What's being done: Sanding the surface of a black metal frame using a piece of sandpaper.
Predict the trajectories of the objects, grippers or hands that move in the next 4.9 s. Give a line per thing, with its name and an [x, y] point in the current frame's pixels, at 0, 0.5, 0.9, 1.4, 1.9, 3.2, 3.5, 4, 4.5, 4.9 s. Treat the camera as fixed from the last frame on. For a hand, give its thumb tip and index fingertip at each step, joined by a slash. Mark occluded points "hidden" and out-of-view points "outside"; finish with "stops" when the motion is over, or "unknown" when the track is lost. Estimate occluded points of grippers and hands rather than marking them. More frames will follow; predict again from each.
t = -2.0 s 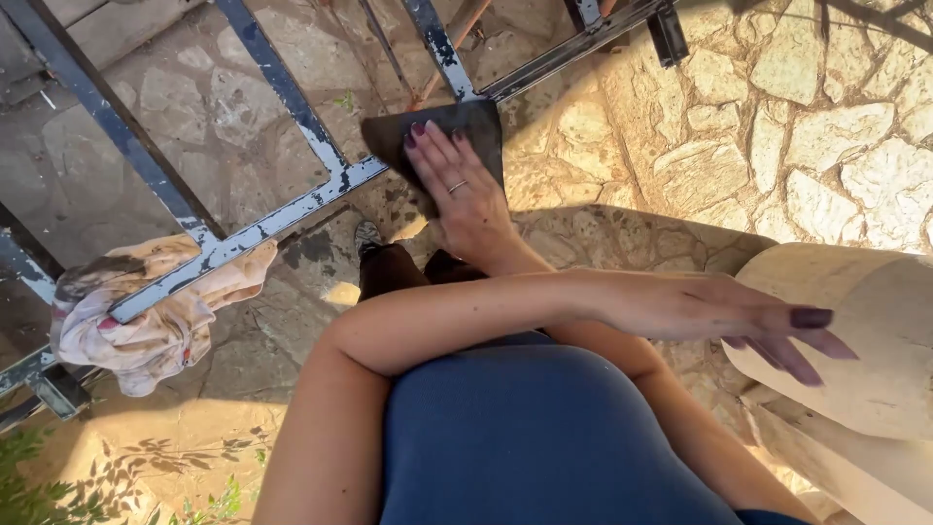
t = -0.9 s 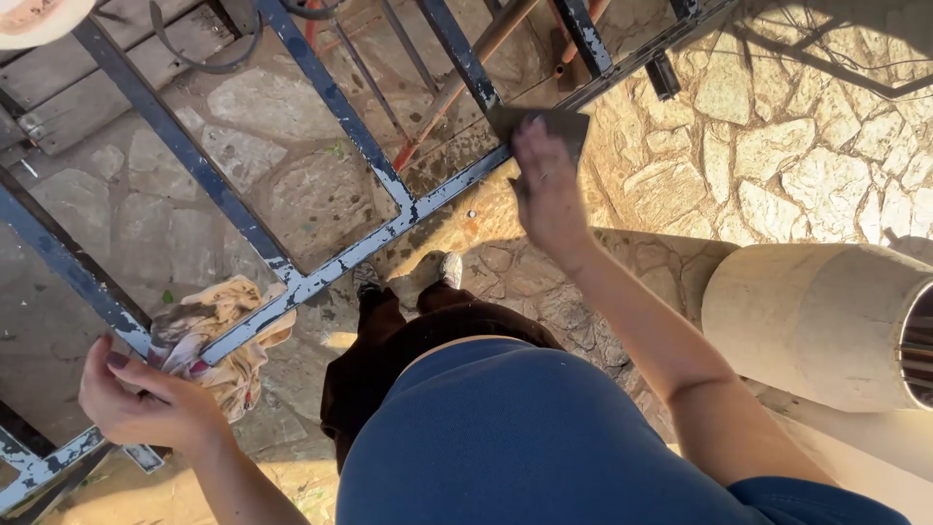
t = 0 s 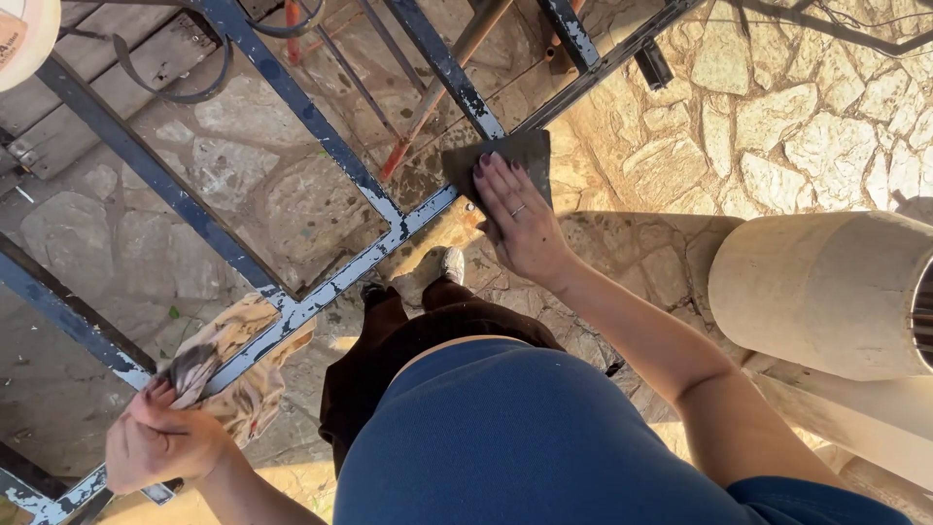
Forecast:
dark sandpaper sheet: [501, 165] [578, 112] [515, 152] [620, 58] [588, 75] [563, 120] [549, 127] [560, 130] [571, 110] [559, 125]
stained white rag: [230, 365] [143, 334] [174, 291] [171, 313] [200, 294] [186, 305] [160, 312] [174, 292] [65, 301] [11, 256]
left hand: [120, 400]/[162, 396] outside/[36, 349] [165, 349]/[63, 346] [107, 380]/[66, 359] [117, 363]/[81, 342] [127, 381]/[87, 361] [124, 383]/[87, 361] [150, 375]/[111, 354] [159, 378]/[116, 357] [159, 347]/[124, 322]
right hand: [482, 217]/[477, 177] [550, 139]/[555, 104] [486, 203]/[489, 162] [594, 87]/[613, 50] [549, 97]/[563, 66] [548, 132]/[575, 94] [539, 166]/[529, 117] [542, 156]/[537, 130] [531, 141]/[526, 108] [521, 155]/[507, 136]

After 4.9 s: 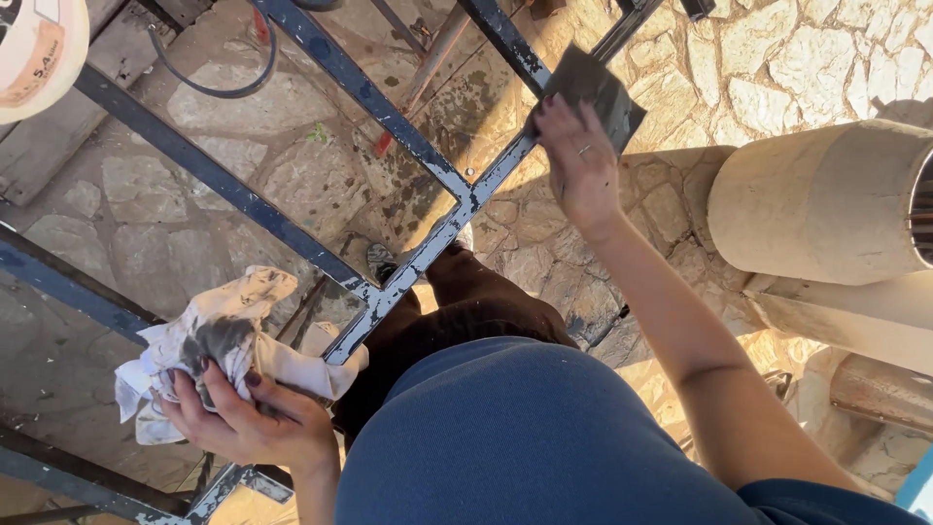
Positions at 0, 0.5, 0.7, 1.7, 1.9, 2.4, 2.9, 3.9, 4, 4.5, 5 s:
dark sandpaper sheet: [590, 99] [582, 82] [596, 73] [572, 105] [597, 100] [595, 110] [566, 113] [551, 131] [581, 99] [579, 90] [563, 94]
stained white rag: [226, 354] [212, 341] [213, 344] [179, 383] [175, 394] [172, 391] [171, 389] [171, 384] [167, 383] [173, 372] [181, 360]
left hand: [245, 382]/[208, 363] [237, 374]/[199, 351] [235, 378]/[195, 354] [178, 424]/[143, 405] [174, 435]/[136, 416] [165, 445]/[125, 424] [165, 441]/[126, 417] [166, 430]/[127, 409] [168, 430]/[129, 409] [182, 413]/[141, 390] [190, 397]/[153, 375]
right hand: [552, 134]/[538, 117] [536, 158]/[535, 113] [555, 136]/[557, 91] [516, 211]/[522, 146] [528, 185]/[549, 122] [515, 203]/[555, 120] [484, 231]/[512, 139] [484, 252]/[508, 163] [507, 202]/[549, 119] [514, 183]/[549, 105] [505, 199]/[525, 117]

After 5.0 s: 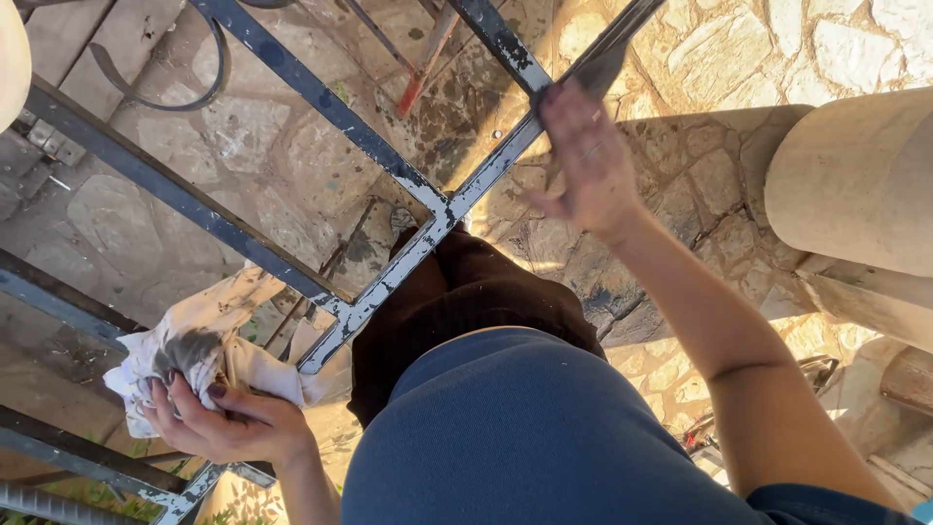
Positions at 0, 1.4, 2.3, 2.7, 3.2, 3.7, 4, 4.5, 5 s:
dark sandpaper sheet: [589, 79] [625, 70] [572, 105] [620, 70] [650, 53] [637, 55] [610, 69] [604, 73] [563, 103]
right hand: [520, 196]/[545, 104] [540, 179]/[577, 84] [515, 207]/[538, 125] [536, 167]/[576, 78] [573, 139]/[609, 55] [565, 150]/[598, 67] [534, 166]/[562, 88] [527, 186]/[554, 98] [522, 216]/[530, 131]

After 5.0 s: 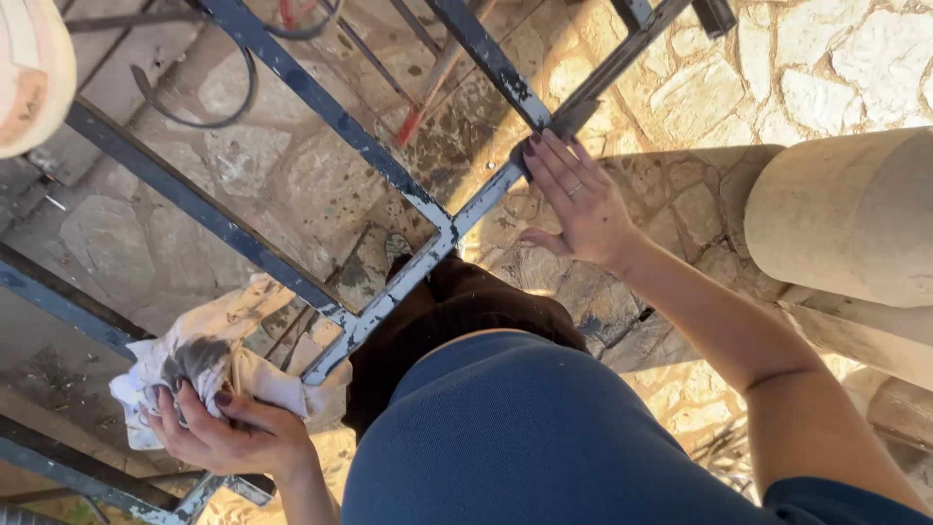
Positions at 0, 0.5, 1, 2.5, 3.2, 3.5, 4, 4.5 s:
dark sandpaper sheet: [557, 134] [591, 109] [594, 118] [589, 111] [617, 80] [613, 83] [567, 147] [578, 107]
stained white rag: [207, 367] [210, 372] [207, 374] [186, 388] [168, 408] [162, 417] [159, 415] [148, 406]
left hand: [216, 400]/[183, 382] [217, 410]/[186, 393] [219, 406]/[184, 388] [185, 424]/[155, 404] [163, 451]/[129, 429] [157, 463]/[124, 439] [145, 454]/[116, 437] [138, 449]/[105, 438]
right hand: [517, 239]/[526, 158] [549, 184]/[580, 100] [556, 190]/[592, 100] [519, 182]/[558, 113] [578, 120]/[621, 37] [559, 136]/[608, 57] [495, 229]/[534, 130] [491, 172]/[562, 78]

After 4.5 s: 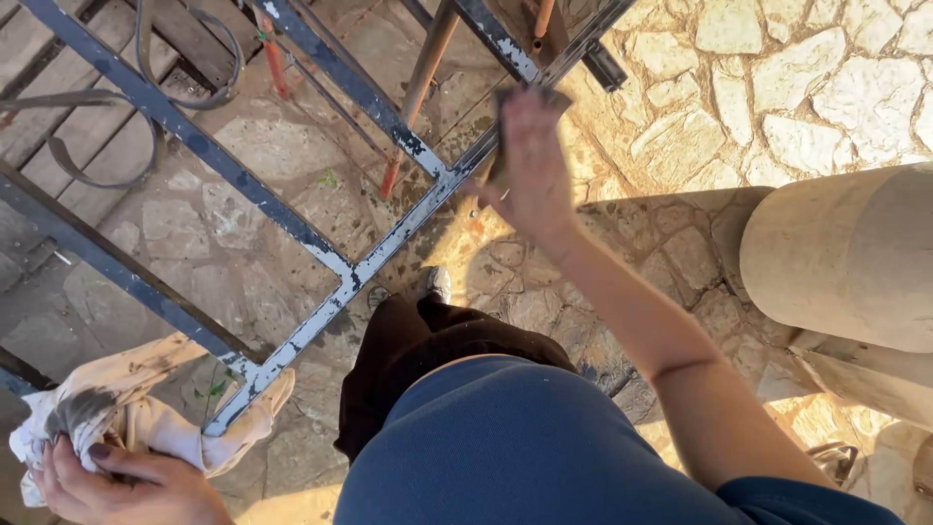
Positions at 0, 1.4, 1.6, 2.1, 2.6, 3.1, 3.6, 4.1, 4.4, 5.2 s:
dark sandpaper sheet: [528, 122] [551, 88] [468, 203] [532, 103] [490, 148] [484, 162] [451, 240] [478, 277] [476, 294] [458, 292]
stained white rag: [105, 408] [170, 385] [170, 371] [152, 362] [251, 439] [359, 346] [450, 334] [493, 340] [558, 315] [659, 145]
left hand: [91, 450]/[59, 440] [173, 417]/[141, 405] [180, 396]/[143, 384] [156, 382]/[124, 360] [104, 521]/[111, 472] [371, 364]/[378, 345] [446, 339]/[446, 316] [471, 340]/[453, 307] [539, 317]/[454, 288] [500, 283]/[449, 280]
right hand: [452, 185]/[512, 98] [512, 107]/[554, 43] [431, 273]/[460, 192] [490, 135]/[529, 79] [442, 192]/[468, 126] [439, 205]/[464, 143] [445, 278]/[429, 205] [489, 319]/[455, 307] [583, 307]/[552, 293] [689, 78]/[693, 41]

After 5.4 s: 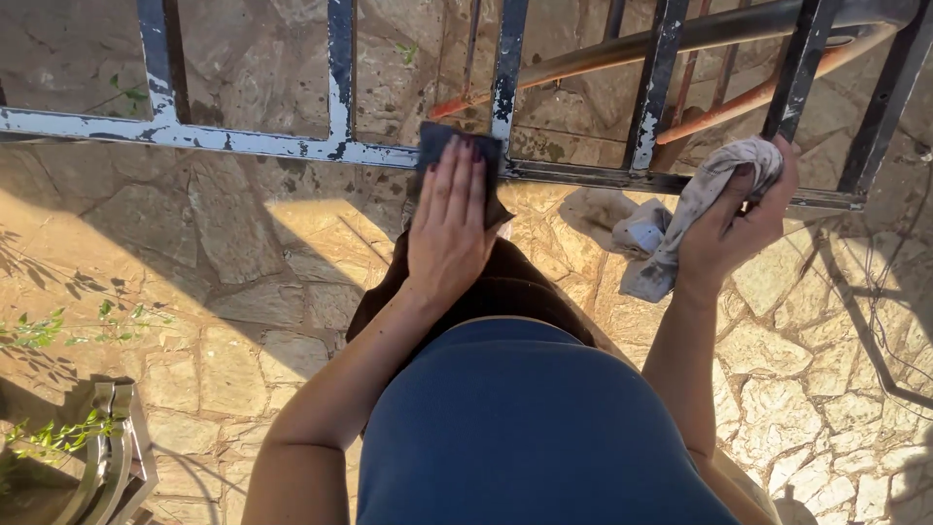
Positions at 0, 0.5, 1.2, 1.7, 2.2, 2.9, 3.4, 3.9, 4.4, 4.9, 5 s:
dark sandpaper sheet: [461, 169] [477, 183] [349, 154] [486, 178] [333, 149] [472, 172] [323, 166] [477, 195] [354, 167] [434, 164] [294, 159]
stained white rag: [692, 207] [600, 194] [603, 195] [605, 195] [605, 189] [601, 203] [603, 199] [598, 201] [606, 203] [598, 198] [598, 196]
left hand: [514, 217]/[477, 158] [509, 235]/[496, 180] [405, 191]/[361, 144] [527, 226]/[509, 166] [399, 178]/[350, 137] [508, 210]/[492, 163] [379, 204]/[339, 158] [511, 229]/[501, 180] [411, 195]/[364, 153] [469, 213]/[448, 163] [359, 189]/[312, 153]
right hand: [760, 169]/[784, 142] [645, 158]/[658, 120] [647, 150]/[662, 113] [643, 145]/[658, 108] [649, 143]/[663, 107] [631, 156]/[651, 119] [638, 153]/[654, 114] [629, 157]/[642, 120] [645, 164]/[657, 124] [633, 156]/[647, 115] [635, 157]/[650, 116]

